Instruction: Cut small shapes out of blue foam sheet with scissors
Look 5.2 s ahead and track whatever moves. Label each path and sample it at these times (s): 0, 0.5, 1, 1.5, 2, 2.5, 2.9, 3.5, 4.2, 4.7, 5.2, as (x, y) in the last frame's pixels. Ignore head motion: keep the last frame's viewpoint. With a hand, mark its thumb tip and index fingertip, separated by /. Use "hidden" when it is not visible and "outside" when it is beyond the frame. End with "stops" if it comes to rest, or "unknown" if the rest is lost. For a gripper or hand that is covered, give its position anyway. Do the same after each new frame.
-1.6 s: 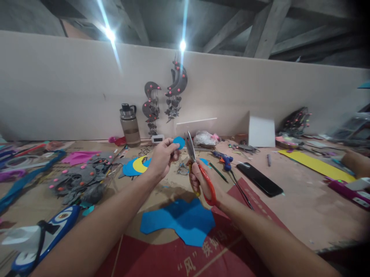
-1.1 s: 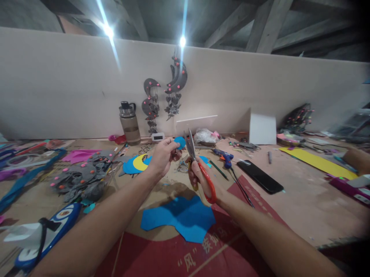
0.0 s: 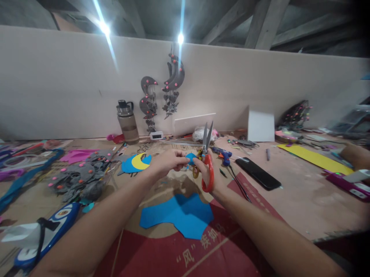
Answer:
scissors with red and yellow handles: (206, 156) (208, 156) (208, 157) (208, 157) (210, 156) (200, 160) (191, 163) stops
small blue foam piece: (191, 158) (192, 157) (192, 154) (190, 152) (192, 153) (181, 142) stops
left hand: (194, 160)/(186, 163) (192, 161)/(189, 162) (191, 154)/(185, 157) (190, 153)/(184, 156) (190, 147)/(188, 156) (183, 142)/(177, 146) (179, 139)/(173, 143) stops

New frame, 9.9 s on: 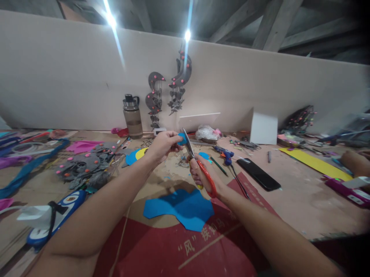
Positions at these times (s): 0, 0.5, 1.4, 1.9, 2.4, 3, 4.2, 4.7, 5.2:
right hand: (186, 163)/(192, 166) (187, 160)/(193, 166) (189, 157)/(195, 164) (193, 155)/(195, 165) (191, 157)/(190, 165) (189, 158)/(191, 165) (189, 158)/(195, 166) (189, 157)/(195, 163) (192, 155)/(196, 164)

